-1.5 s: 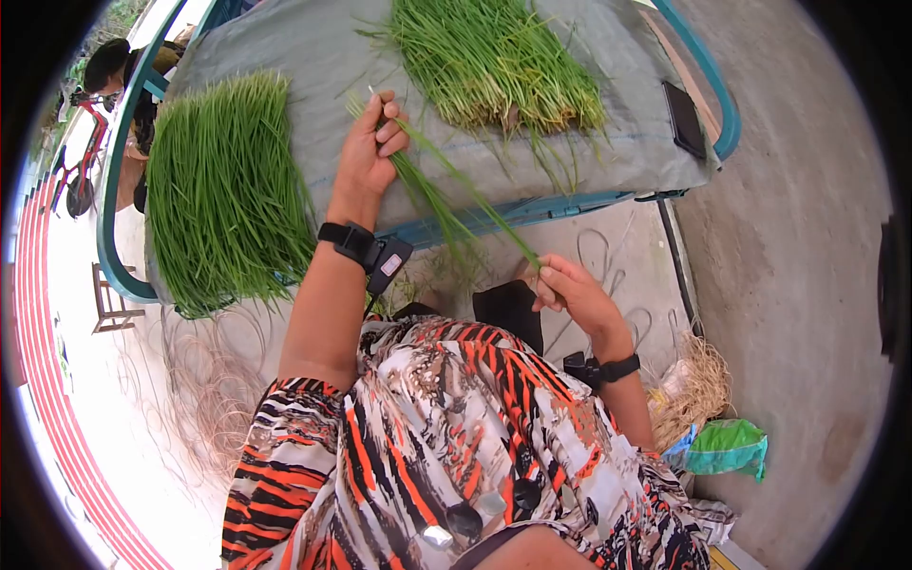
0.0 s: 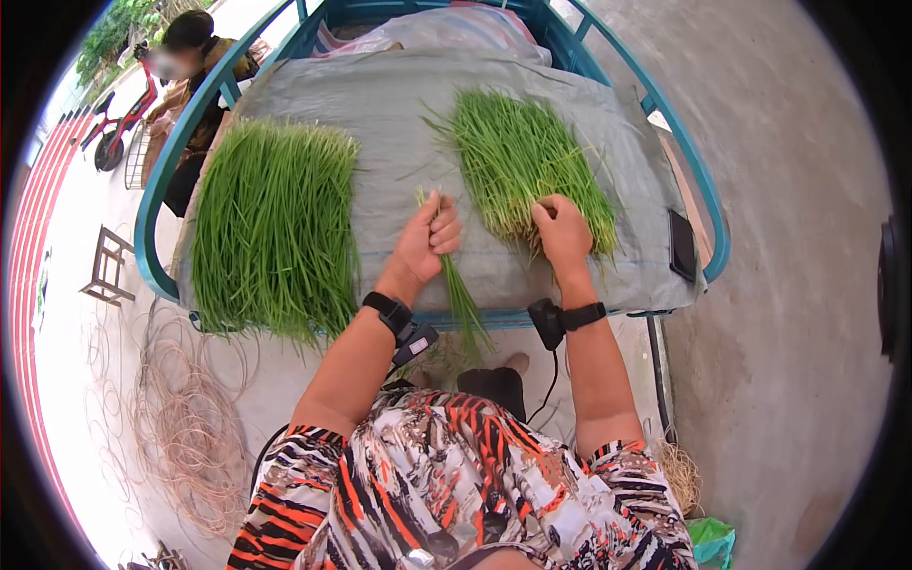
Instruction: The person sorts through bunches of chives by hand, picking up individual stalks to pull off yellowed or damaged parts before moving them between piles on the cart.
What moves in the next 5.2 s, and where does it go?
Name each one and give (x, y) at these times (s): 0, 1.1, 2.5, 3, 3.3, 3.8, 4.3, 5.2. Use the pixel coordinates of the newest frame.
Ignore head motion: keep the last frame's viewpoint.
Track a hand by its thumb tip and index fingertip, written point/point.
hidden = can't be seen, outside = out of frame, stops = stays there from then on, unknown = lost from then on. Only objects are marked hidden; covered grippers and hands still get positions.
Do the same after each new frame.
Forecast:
small bunch of green chives: (450, 274) (488, 285) (495, 308) (435, 295) (409, 283) (476, 302) (481, 299) (463, 271)
long leafy chive stalk: hidden (501, 230) (505, 255) (572, 259) (612, 264) (538, 282) (509, 295) (517, 273)
left hand: (433, 193)/(448, 204) (539, 258)/(538, 255) (545, 256)/(545, 264) (486, 248)/(484, 260) (410, 208)/(419, 217) (538, 249)/(553, 263) (533, 242)/(548, 264) (499, 221)/(512, 231)
right hand: (539, 206)/(543, 205) (572, 269)/(577, 250) (578, 274)/(576, 257) (684, 286)/(670, 274) (715, 297)/(700, 282) (582, 238)/(564, 241) (563, 220)/(545, 218) (528, 278)/(515, 272)

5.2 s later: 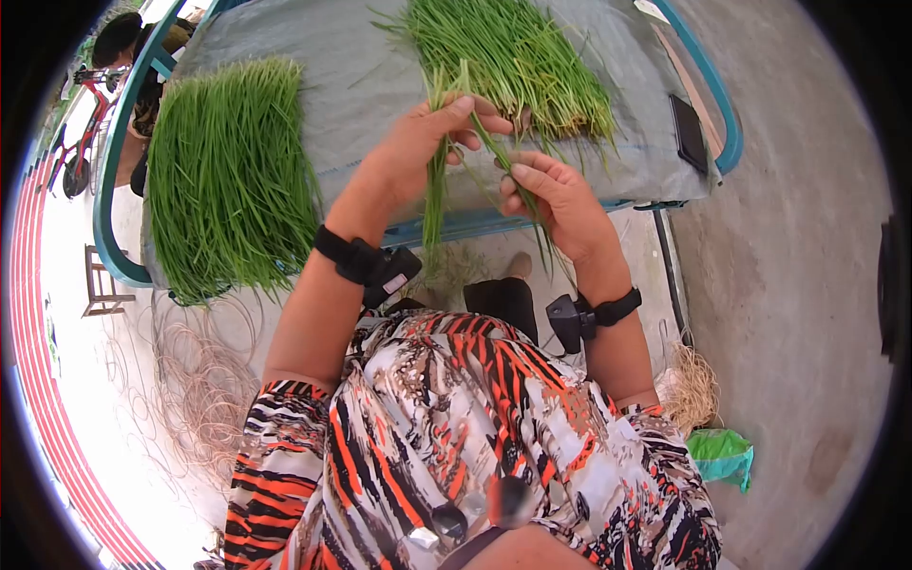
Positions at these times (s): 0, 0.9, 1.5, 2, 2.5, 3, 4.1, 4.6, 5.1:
small bunch of green chives: (436, 168) (421, 191) (423, 193) (424, 187) (426, 191) (428, 191) (431, 176) (425, 161) (423, 137)
long leafy chive stalk: (504, 162) (495, 162) (500, 169) (493, 143) (499, 172) (506, 176) (467, 159) (460, 144) hidden
left hand: (471, 102)/(490, 113) (409, 98)/(434, 93) (409, 97)/(432, 93) (412, 97)/(433, 95) (414, 97)/(437, 95) (414, 97)/(436, 98) (421, 96)/(443, 98) (424, 79)/(448, 81) (407, 55)/(428, 65)
right hand: (520, 166)/(502, 162) (563, 188)/(511, 201) (560, 233)/(535, 224) (552, 229)/(538, 227) (569, 256)/(548, 261) (570, 266)/(564, 258) (458, 184)/(494, 136) (456, 147)/(464, 164) (427, 159)/(423, 174)

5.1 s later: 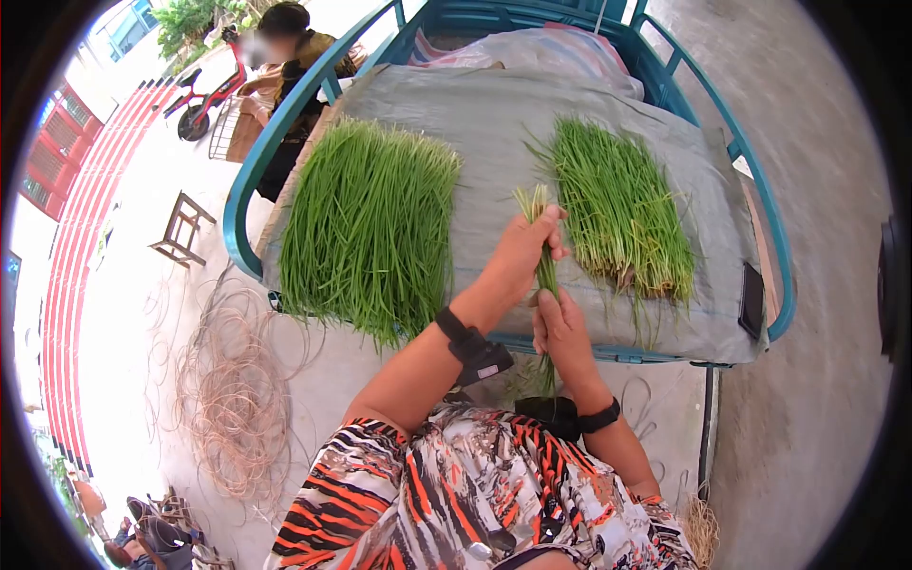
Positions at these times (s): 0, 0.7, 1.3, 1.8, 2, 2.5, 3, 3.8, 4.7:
small bunch of green chives: (546, 278) (353, 182) hidden hidden hidden hidden hidden hidden hidden
left hand: (554, 210)/(565, 221) (374, 152)/(368, 164) (432, 211)/(427, 181) (437, 226)/(434, 189) (452, 230)/(448, 194) unknown
right hand: (543, 295)/(535, 304) (554, 340)/(547, 338) (549, 280)/(541, 272) (456, 161)/(454, 164) (459, 163)/(461, 175) (459, 166)/(463, 175) (475, 169)/(473, 175) (481, 166)/(480, 173) (489, 159)/(485, 154)

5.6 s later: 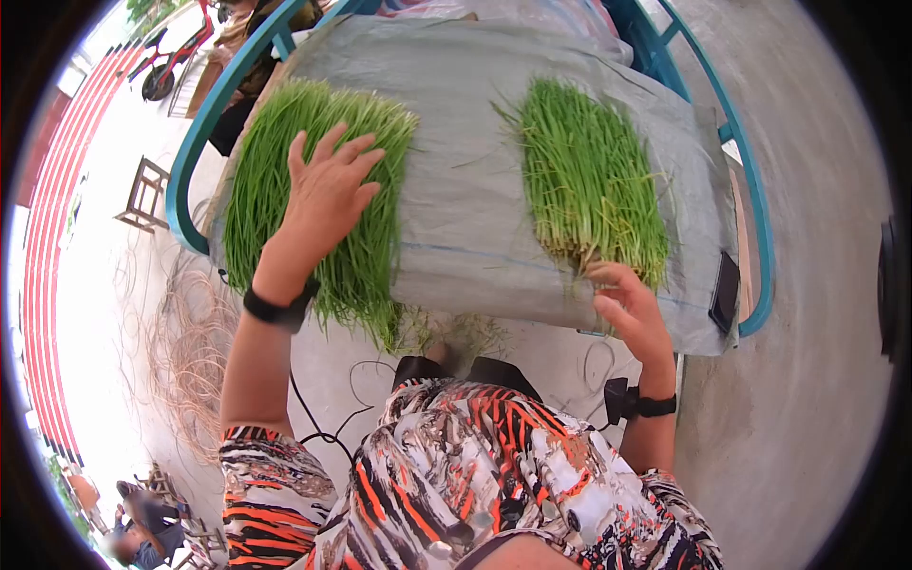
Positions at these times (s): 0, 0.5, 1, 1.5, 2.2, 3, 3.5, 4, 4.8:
left hand: (371, 185)/(375, 148) (564, 261)/(549, 256) (458, 210)/(434, 184) (399, 225)/(388, 219) (374, 209)/(371, 212) (321, 222)/(348, 196) (323, 235)/(348, 211) (307, 282)/(319, 262) (427, 247)/(399, 213)
right hand: (602, 299)/(596, 280) (631, 324)/(622, 316) (646, 323)/(638, 318) (616, 309)/(605, 303) (404, 187)/(406, 198) (403, 183)/(408, 187) (398, 123)/(403, 128) (430, 144)/(428, 137) (507, 268)/(497, 263)

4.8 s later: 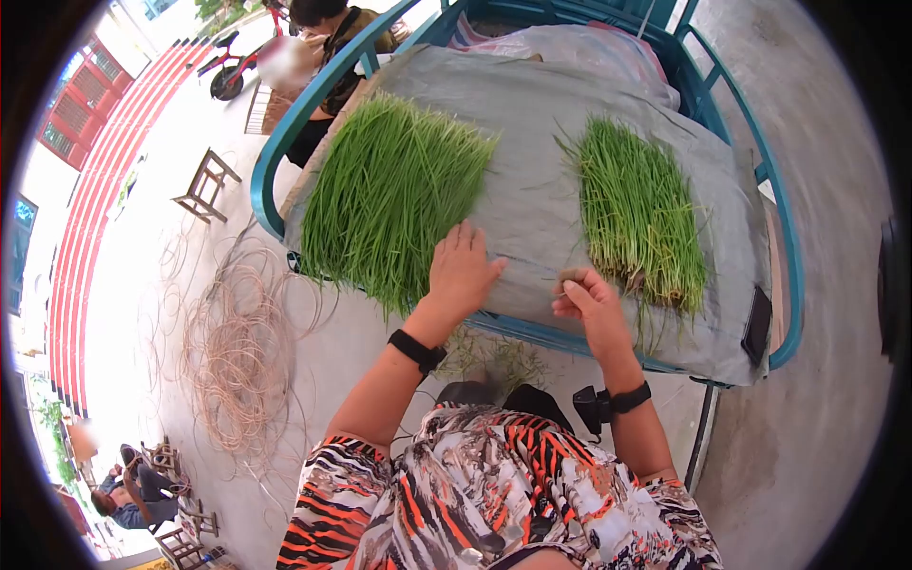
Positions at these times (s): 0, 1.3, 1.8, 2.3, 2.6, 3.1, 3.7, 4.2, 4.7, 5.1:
thin chive stalk: hidden hidden (560, 292) (565, 295) (567, 296) (579, 280) hidden hidden hidden hidden
chive stalk with pale root end: hidden hidden hidden hidden hidden hidden hidden hidden (638, 291) (600, 303)
left hand: (500, 261)/(478, 229) (585, 267)/(578, 267) (562, 283)/(556, 280) (507, 252)/(511, 263) (564, 276)/(575, 287) (535, 224)/(545, 238) (527, 221)/(543, 230) (551, 242)/(556, 248) (565, 249)/(573, 241) (615, 336)/(627, 324)
right hand: (570, 283)/(562, 279) (638, 326)/(633, 318) (580, 305)/(572, 301) (564, 305)/(553, 318) (570, 294)/(560, 309) (615, 321)/(604, 334) (607, 340)/(610, 323) (637, 276)/(649, 284) (689, 314)/(680, 319) (653, 318)/(647, 321)

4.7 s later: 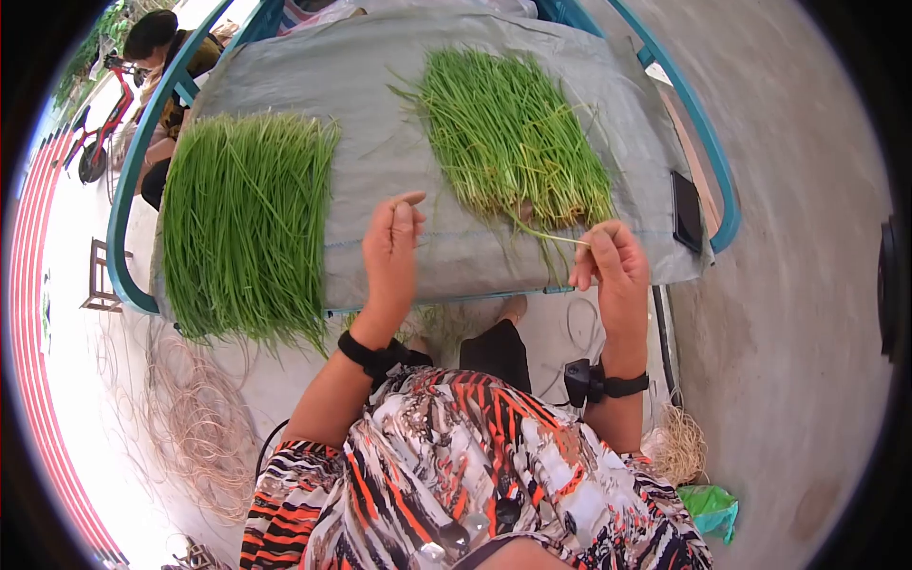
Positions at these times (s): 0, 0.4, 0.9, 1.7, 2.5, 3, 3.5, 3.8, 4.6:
chive stalk with pale root end: (522, 228) (477, 259) (484, 294) (475, 270) (433, 255) (428, 260) (415, 265) (417, 268) (416, 273)
left hand: (413, 210)/(422, 196) (512, 289)/(523, 271) (511, 276)/(517, 305) (423, 202)/(451, 193) (335, 177)/(351, 162) (351, 181)/(364, 167) (385, 190)/(405, 187) (398, 194)/(420, 196) (403, 195)/(425, 198)
right hand: (598, 235)/(588, 244) (551, 256)/(545, 261) (542, 250)/(540, 255) (498, 292)/(487, 308) (527, 327)/(518, 339) (523, 340)/(509, 341) (568, 240)/(566, 233) (524, 194)/(532, 193) (538, 170)/(533, 169)

